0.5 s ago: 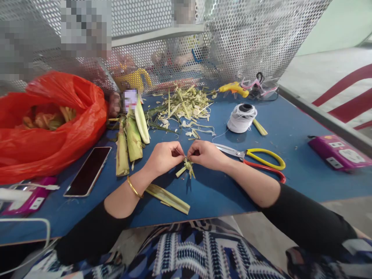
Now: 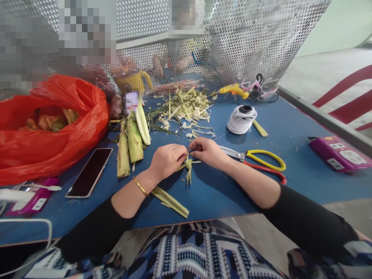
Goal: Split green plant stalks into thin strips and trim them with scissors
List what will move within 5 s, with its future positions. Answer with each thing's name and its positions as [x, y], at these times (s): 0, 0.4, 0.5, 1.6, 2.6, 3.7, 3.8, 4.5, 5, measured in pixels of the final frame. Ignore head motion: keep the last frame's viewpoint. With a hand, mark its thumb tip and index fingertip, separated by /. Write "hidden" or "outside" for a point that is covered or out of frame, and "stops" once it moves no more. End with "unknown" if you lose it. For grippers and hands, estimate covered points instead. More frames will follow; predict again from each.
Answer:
small tied green leaf figure: [189, 166] [190, 166] [189, 166] [187, 155] [185, 157] [188, 159] [188, 160] stops
left hand: [184, 153]/[185, 159] [187, 153]/[188, 158] [187, 152]/[188, 158] [182, 151]/[179, 154] [186, 146]/[179, 147] [188, 149]/[182, 149] [188, 149]/[183, 149] [191, 154]/[189, 154] [190, 152]/[187, 153]
right hand: [191, 155]/[187, 153] [190, 154]/[186, 153] [189, 154]/[186, 153] [200, 148]/[201, 150] [188, 150]/[193, 152] [188, 152]/[191, 152] [187, 152]/[191, 152] [186, 150]/[189, 151] [189, 152]/[184, 150]

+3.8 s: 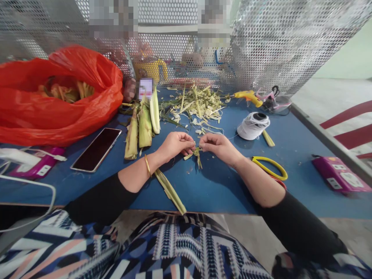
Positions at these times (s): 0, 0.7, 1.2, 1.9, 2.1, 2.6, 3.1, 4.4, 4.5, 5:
small tied green leaf figure: [196, 154] [198, 153] [199, 154] [198, 157] [197, 157] [196, 157] [192, 154] [194, 149] stops
left hand: [198, 144]/[193, 144] [200, 149]/[198, 149] [200, 147]/[197, 147] [202, 146]/[197, 145] [202, 148]/[197, 146] [198, 148]/[196, 146] [192, 143]/[195, 144] [191, 140]/[190, 141] [188, 139]/[188, 142] [189, 136]/[185, 140]
right hand: [198, 146]/[201, 147] [197, 144]/[199, 146] [198, 147]/[193, 145] [200, 147]/[201, 149] [200, 151]/[200, 153] [199, 148]/[191, 143] [197, 147]/[194, 143] [207, 143]/[206, 145] [209, 145]/[208, 147] [202, 148]/[201, 149]

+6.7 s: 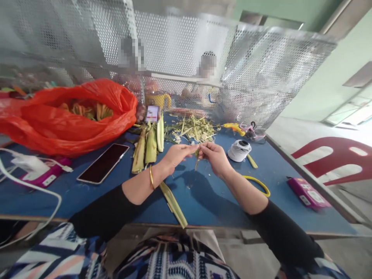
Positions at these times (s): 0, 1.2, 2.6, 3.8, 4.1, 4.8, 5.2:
small tied green leaf figure: [197, 152] [194, 152] [194, 155] [188, 142] [185, 138] [179, 137] [179, 138]
scissors with red and yellow handles: [253, 184] [253, 184] [253, 184] [241, 182] [229, 159] [215, 160] [218, 158]
left hand: [198, 144]/[196, 150] [198, 153]/[194, 157] [200, 152]/[196, 157] [191, 145]/[187, 148] [189, 141]/[184, 144] [182, 139]/[179, 143] [181, 140]/[178, 144]
right hand: [198, 145]/[199, 150] [202, 145]/[201, 149] [194, 156]/[192, 156] [250, 190]/[236, 172] [222, 166]/[213, 157] [214, 152]/[200, 166] [215, 154]/[202, 165]

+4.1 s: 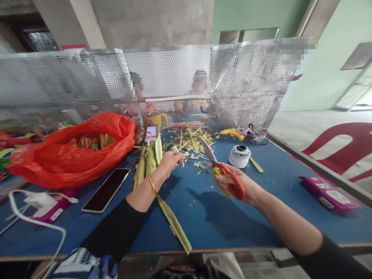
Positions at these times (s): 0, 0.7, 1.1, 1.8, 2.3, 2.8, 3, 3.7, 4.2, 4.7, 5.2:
small tied green leaf figure: [180, 154] [175, 154] [175, 154] [177, 156] [181, 158] [183, 159] [182, 159] [183, 159] [187, 158] [189, 161] [189, 162]
scissors with red and yellow handles: [220, 170] [206, 170] [209, 168] [210, 172] [209, 173] [203, 175] [202, 174] [200, 176] [204, 165] [207, 169] [207, 172]
left hand: [184, 156]/[180, 160] [178, 155]/[175, 160] [178, 156]/[175, 160] [180, 157]/[176, 163] [185, 159]/[182, 164] [188, 160]/[185, 164] [187, 160]/[185, 164] [188, 160]/[186, 165] [191, 157]/[190, 159] [191, 160]/[192, 162] [190, 162]/[191, 164]
right hand: [217, 178]/[209, 169] [208, 164]/[197, 180] [208, 166]/[199, 179] [205, 168]/[200, 181] [201, 175]/[205, 183] [197, 178]/[202, 183] [197, 183]/[200, 180] [194, 182]/[200, 184] [208, 167]/[203, 166] [204, 176]/[205, 174] [202, 180]/[206, 183]

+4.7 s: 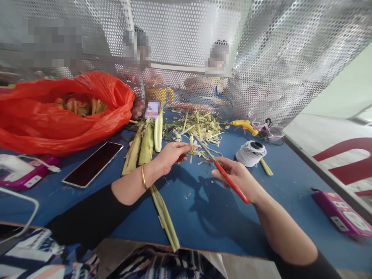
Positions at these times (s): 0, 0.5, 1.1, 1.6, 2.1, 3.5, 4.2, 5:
small tied green leaf figure: [192, 150] [192, 150] [193, 150] [186, 143] [181, 136] [183, 140] [183, 141] [187, 140]
left hand: [195, 148]/[195, 150] [194, 150]/[194, 154] [194, 150]/[195, 153] [188, 141]/[187, 138] [180, 134]/[179, 132] [183, 136]/[185, 135] stops
right hand: [208, 172]/[208, 167] [205, 175]/[208, 178] [205, 175]/[207, 177] [208, 171]/[209, 158] [206, 174]/[209, 162] [208, 172]/[207, 166] [205, 173]/[207, 167] [208, 166]/[212, 164]

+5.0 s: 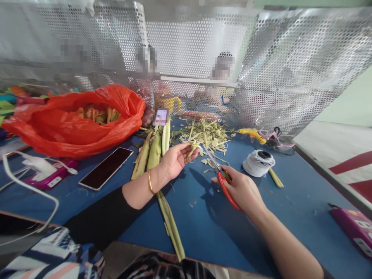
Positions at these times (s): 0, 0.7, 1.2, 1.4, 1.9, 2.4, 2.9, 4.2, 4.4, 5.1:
small tied green leaf figure: [193, 148] [205, 159] hidden hidden hidden hidden hidden hidden hidden hidden
scissors with red and yellow handles: [222, 174] [234, 166] [251, 159] [276, 155] [263, 158] [251, 161] [237, 167] [215, 174] [215, 174] [214, 179]
long flat green stalk strip: [171, 226] [171, 226] [171, 226] [171, 226] [171, 226] [171, 226] [171, 226] [175, 208] [195, 157] [198, 152]
left hand: [188, 146]/[192, 144] [208, 164]/[206, 162] [225, 172]/[229, 165] [228, 205]/[235, 192] [214, 157]/[221, 151] [204, 153]/[197, 155] [184, 148]/[187, 148] [163, 202]/[159, 198] [181, 168]/[178, 166] [184, 146]/[180, 141]
right hand: [214, 174]/[218, 173] [227, 166]/[229, 164] [242, 157]/[243, 154] [260, 152]/[260, 149] [249, 154]/[250, 151] [238, 158]/[240, 156] [226, 164]/[228, 161] [216, 176]/[217, 169] [214, 177]/[215, 173] [209, 160]/[209, 167]

